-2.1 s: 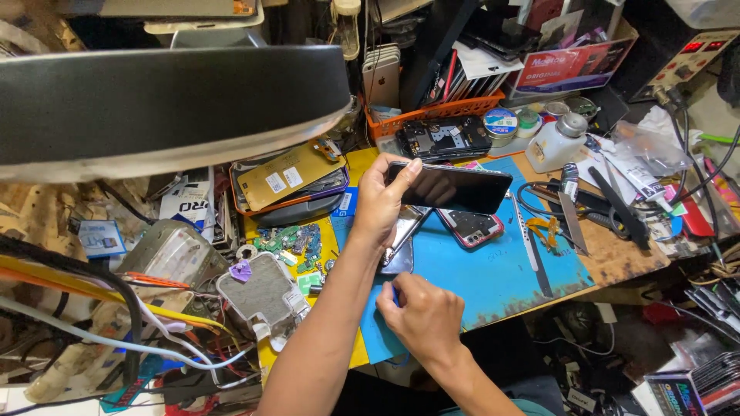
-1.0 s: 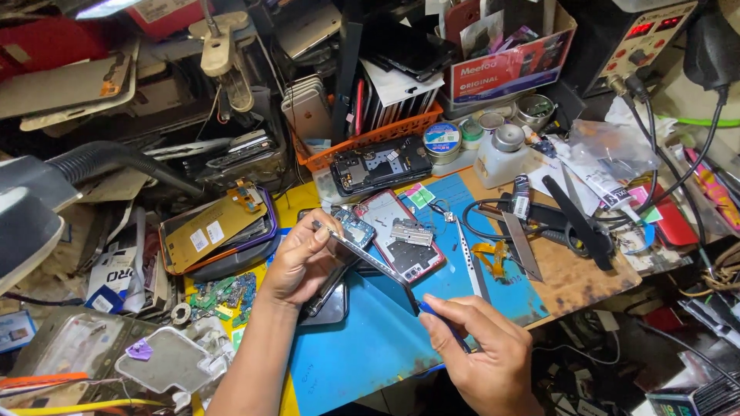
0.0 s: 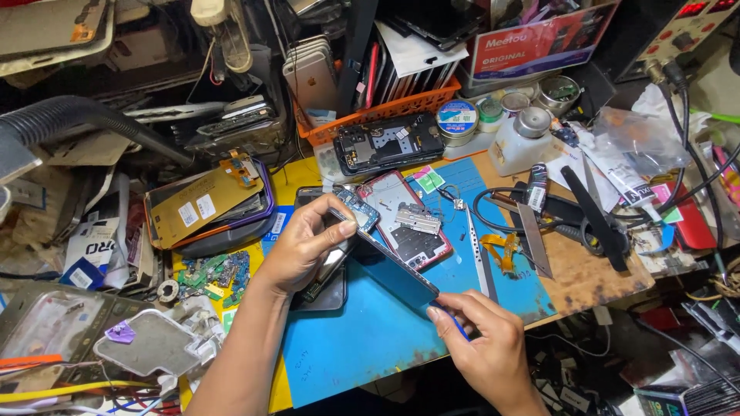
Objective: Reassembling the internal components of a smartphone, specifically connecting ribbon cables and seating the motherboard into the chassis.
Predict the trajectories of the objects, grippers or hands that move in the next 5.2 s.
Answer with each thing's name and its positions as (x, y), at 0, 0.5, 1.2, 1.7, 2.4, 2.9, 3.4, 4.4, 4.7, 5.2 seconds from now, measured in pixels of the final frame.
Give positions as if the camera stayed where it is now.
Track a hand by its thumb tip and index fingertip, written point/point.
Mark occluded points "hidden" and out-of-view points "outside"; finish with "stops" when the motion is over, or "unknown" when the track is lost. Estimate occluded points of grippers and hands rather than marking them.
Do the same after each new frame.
black smartphone with open back: (391, 268) (382, 267) (374, 263) (372, 264) (379, 263) (382, 262) (370, 236) (359, 265) (350, 267) (345, 262)
blue USB charging cable: (460, 329) (438, 356) (435, 355) (431, 355) (375, 343) stops
left hand: (354, 225)/(351, 224) (363, 229)/(358, 229) (360, 226)/(359, 226) (359, 226)/(360, 226) (361, 227)/(360, 228) (349, 208)/(359, 184) (344, 196)/(362, 200) (346, 214)/(349, 216) (334, 227)/(346, 217) (317, 226)/(350, 213)
right hand: (432, 314)/(433, 304) (423, 312)/(422, 301) (427, 311)/(442, 315) (425, 309)/(447, 320) (407, 290)/(405, 261) (371, 244)/(371, 232) (375, 201)/(376, 197) (349, 244)/(353, 236) (344, 278)/(345, 240) (335, 289)/(334, 247)

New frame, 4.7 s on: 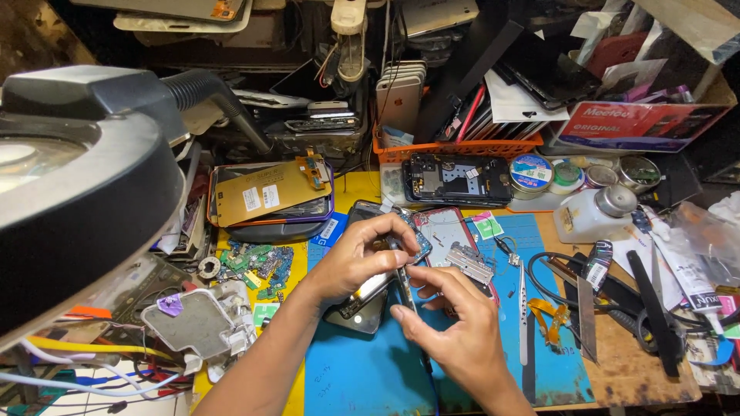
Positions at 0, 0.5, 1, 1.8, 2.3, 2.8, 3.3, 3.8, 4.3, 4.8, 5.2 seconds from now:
black smartphone with open back: (407, 300) (408, 296) (405, 293) (425, 307) stops
left hand: (403, 257)/(414, 249) (394, 255)/(424, 248) (399, 237)/(421, 238) (418, 282)/(420, 270) (424, 273)/(423, 268) (426, 276)/(427, 270) stops
right hand: (398, 309)/(406, 271) (386, 317)/(398, 276) (387, 313)/(394, 279) (416, 313)/(419, 282) (423, 308)/(419, 277) (464, 312)/(453, 302) (439, 292)/(436, 300) stops

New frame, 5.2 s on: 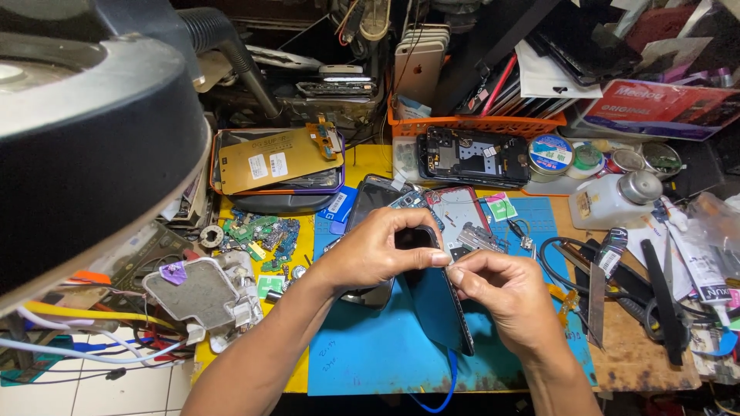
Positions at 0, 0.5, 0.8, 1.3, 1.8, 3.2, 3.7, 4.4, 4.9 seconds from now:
black smartphone with open back: (437, 292) (437, 293) (437, 293) (437, 293) (438, 293) (436, 293) (456, 275) (446, 270) (447, 271)
left hand: (448, 258)/(441, 253) (447, 257)/(441, 253) (447, 257)/(442, 252) (448, 257)/(442, 251) (446, 256)/(441, 251) (447, 252)/(448, 243) (450, 228)/(437, 185) (449, 252)/(500, 249) (447, 242)/(505, 258)
right hand: (453, 275)/(450, 277) (452, 273)/(450, 280) (452, 274)/(450, 279) (453, 274)/(450, 277) (451, 274)/(449, 277) (440, 314)/(438, 264) (458, 287)/(463, 244) (514, 251)/(514, 234) (507, 249)/(508, 234)

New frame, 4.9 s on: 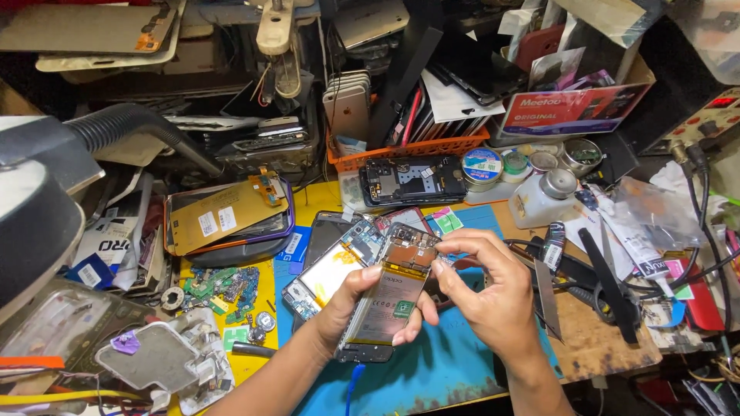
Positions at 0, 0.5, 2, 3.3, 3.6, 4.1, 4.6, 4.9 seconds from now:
black smartphone with open back: (388, 294) (388, 295) (380, 290) (393, 322) (393, 326) stops
blue USB charging cable: (351, 389) (351, 389) (423, 353) (419, 395) (411, 388) (412, 384) (408, 381) (408, 380)
left hand: (381, 267)/(441, 272) (368, 254)/(442, 272) (383, 260)/(360, 238) (388, 299)/(383, 288) (388, 305)/(388, 291) (386, 313)/(384, 305) stops
right hand: (440, 263)/(438, 249) (430, 272)/(441, 239) (394, 338)/(418, 328) (413, 320)/(404, 310) (403, 322)/(397, 319) stops

